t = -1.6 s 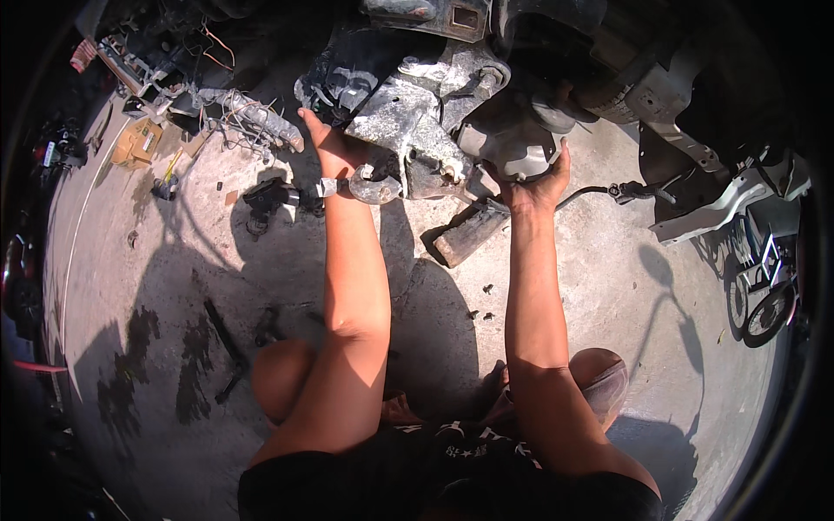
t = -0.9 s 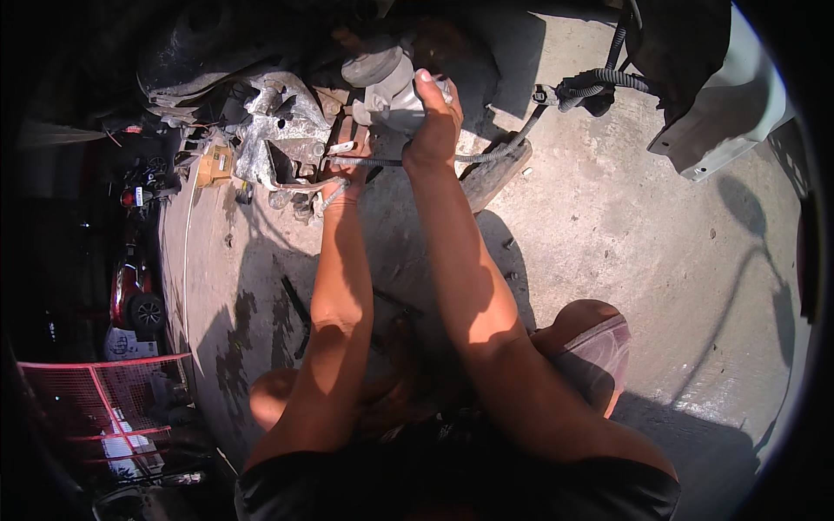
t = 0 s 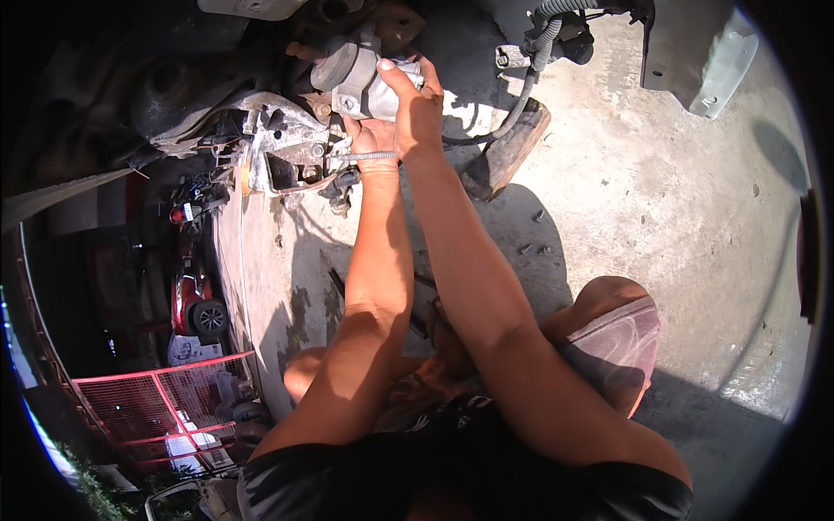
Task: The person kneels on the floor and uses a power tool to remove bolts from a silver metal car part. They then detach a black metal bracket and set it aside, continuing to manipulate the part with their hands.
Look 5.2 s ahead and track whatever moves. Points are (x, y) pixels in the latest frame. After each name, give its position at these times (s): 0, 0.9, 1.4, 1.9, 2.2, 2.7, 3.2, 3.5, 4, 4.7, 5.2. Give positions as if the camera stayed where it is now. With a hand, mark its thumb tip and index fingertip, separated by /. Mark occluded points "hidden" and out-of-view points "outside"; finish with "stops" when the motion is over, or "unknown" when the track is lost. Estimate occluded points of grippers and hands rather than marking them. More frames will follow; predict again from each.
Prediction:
silver metal steering gearbox with rusty shaft: (371, 86) (370, 85) (371, 84) (384, 83) (408, 72) (420, 71) (424, 56) (406, 71) (399, 75) (384, 72) (379, 76)
left hand: (337, 108)/(358, 82) (339, 111)/(356, 85) (406, 137)/(423, 133) (390, 482)/(410, 482) (360, 488)/(376, 482) (288, 388)/(273, 365) (293, 425)/(301, 384) (327, 427)/(347, 369) (387, 382)/(395, 325) (408, 349)/(417, 298) (389, 223)/(386, 218)
right hand: (379, 62)/(398, 48) (383, 62)/(399, 48) (391, 62)/(405, 55) (411, 56)/(408, 52) (431, 47)/(419, 42) (436, 39)/(419, 34) (440, 33)/(423, 24) (421, 45)/(410, 40) (411, 51)/(404, 43) (406, 51)/(392, 42) (397, 60)/(398, 62)

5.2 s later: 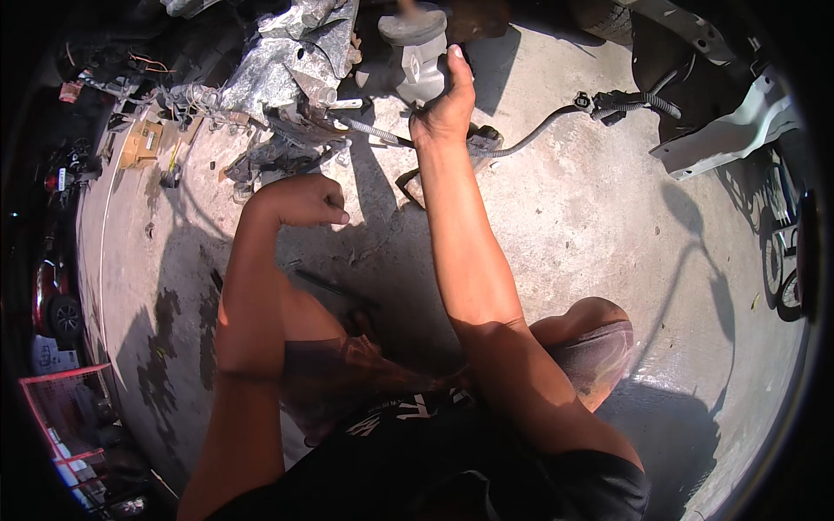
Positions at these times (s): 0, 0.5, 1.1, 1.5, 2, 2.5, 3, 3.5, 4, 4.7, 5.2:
silver metal steering gearbox with rusty shaft: (418, 56) (426, 62) (433, 70) (437, 65) (441, 59) (438, 58) (445, 54) (438, 55) (448, 65) (450, 70) (454, 73)
left hand: (346, 218)/(336, 212) (339, 144)/(325, 143) (396, 220)/(385, 209) (440, 178)/(427, 156) (468, 148)/(436, 94) (465, 150)/(435, 86) (469, 141)/(445, 79) (466, 126)/(421, 73) (421, 87)/(425, 89) (431, 76)/(424, 63) (431, 79)/(426, 65)
right hand: (452, 50)/(443, 52) (464, 52)/(441, 43) (474, 60)/(448, 48) (474, 57)/(446, 48) (461, 75)/(453, 60) (481, 62)/(446, 50) (483, 56)/(448, 44) (474, 55)/(445, 44) (478, 56)/(449, 45) (480, 48)/(450, 49) (467, 44)/(452, 45)

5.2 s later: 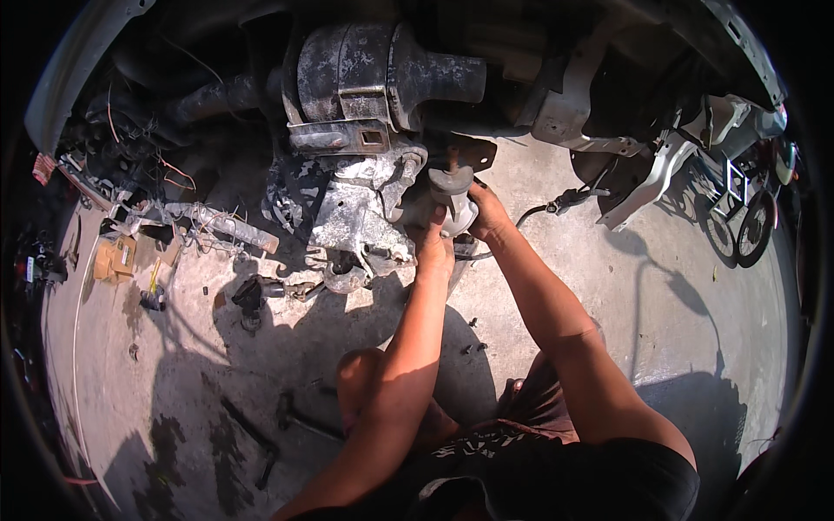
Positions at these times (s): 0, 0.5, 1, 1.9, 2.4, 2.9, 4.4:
silver metal steering gearbox with rusty shaft: (451, 201) (438, 203) (421, 206) (425, 206) (437, 205) (456, 197) (464, 255)
left hand: (440, 210)/(424, 195) (425, 213)/(422, 200) (413, 214)/(407, 197) (417, 221)/(414, 197) (424, 213)/(420, 200) (445, 208)/(428, 197) (439, 228)/(466, 217)
right hand: (460, 177)/(445, 177) (444, 186)/(436, 183) (434, 184)/(428, 181) (454, 184)/(452, 178) (456, 190)/(452, 190) (465, 183)/(444, 183) (484, 210)/(469, 202)

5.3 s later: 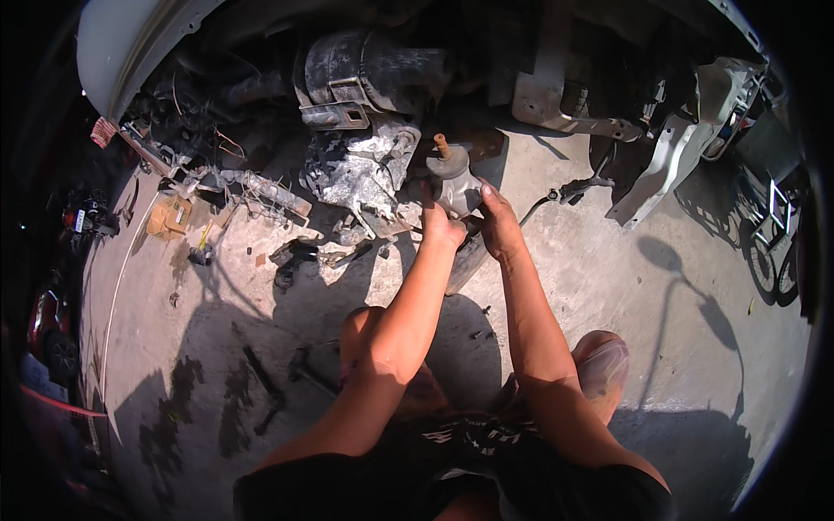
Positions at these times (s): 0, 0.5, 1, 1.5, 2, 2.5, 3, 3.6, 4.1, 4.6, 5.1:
right hand: (488, 183)/(472, 179) (473, 190)/(476, 177) (469, 193)/(477, 174) (467, 194)/(476, 176) (469, 193)/(476, 178) (467, 195)/(475, 178) (466, 195)/(474, 178) (466, 196)/(474, 179) stops

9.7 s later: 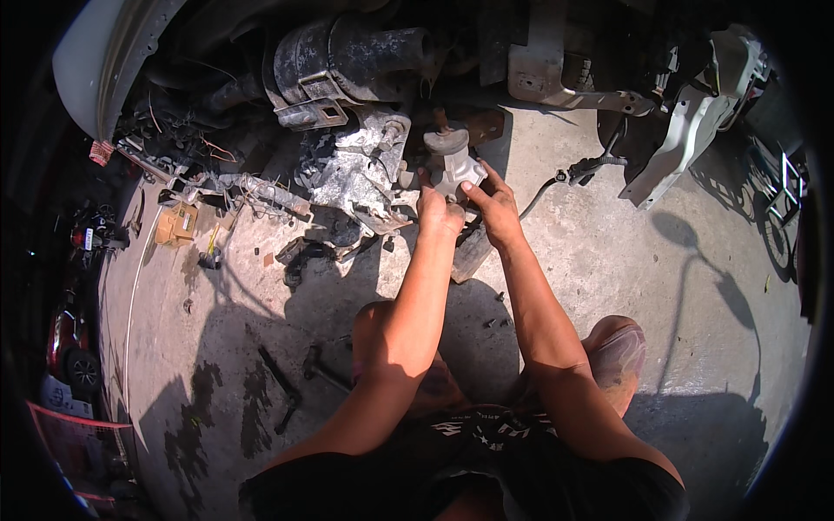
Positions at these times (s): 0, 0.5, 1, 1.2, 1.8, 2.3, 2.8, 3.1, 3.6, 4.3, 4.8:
silver metal steering gearbox with rusty shaft: (452, 163) (453, 163) (452, 163) (452, 163) (452, 162) (451, 164) (462, 190) (470, 215) (478, 222) stops
left hand: (419, 168)/(440, 157) (419, 168)/(441, 157) (419, 169)/(438, 158) (420, 167)/(441, 159) (419, 166)/(441, 157) (418, 167)/(440, 157) (425, 173)/(454, 162) (426, 186)/(464, 175) (444, 184)/(486, 182) (450, 176)/(485, 175) (450, 177)/(484, 176)
right hand: (463, 185)/(476, 163) (464, 185)/(477, 163) (463, 184)/(475, 163) (464, 185)/(477, 163) (464, 184)/(477, 162) (464, 184)/(476, 162) (497, 176)/(486, 175) (501, 177)/(489, 172) (509, 178)/(490, 175) stops

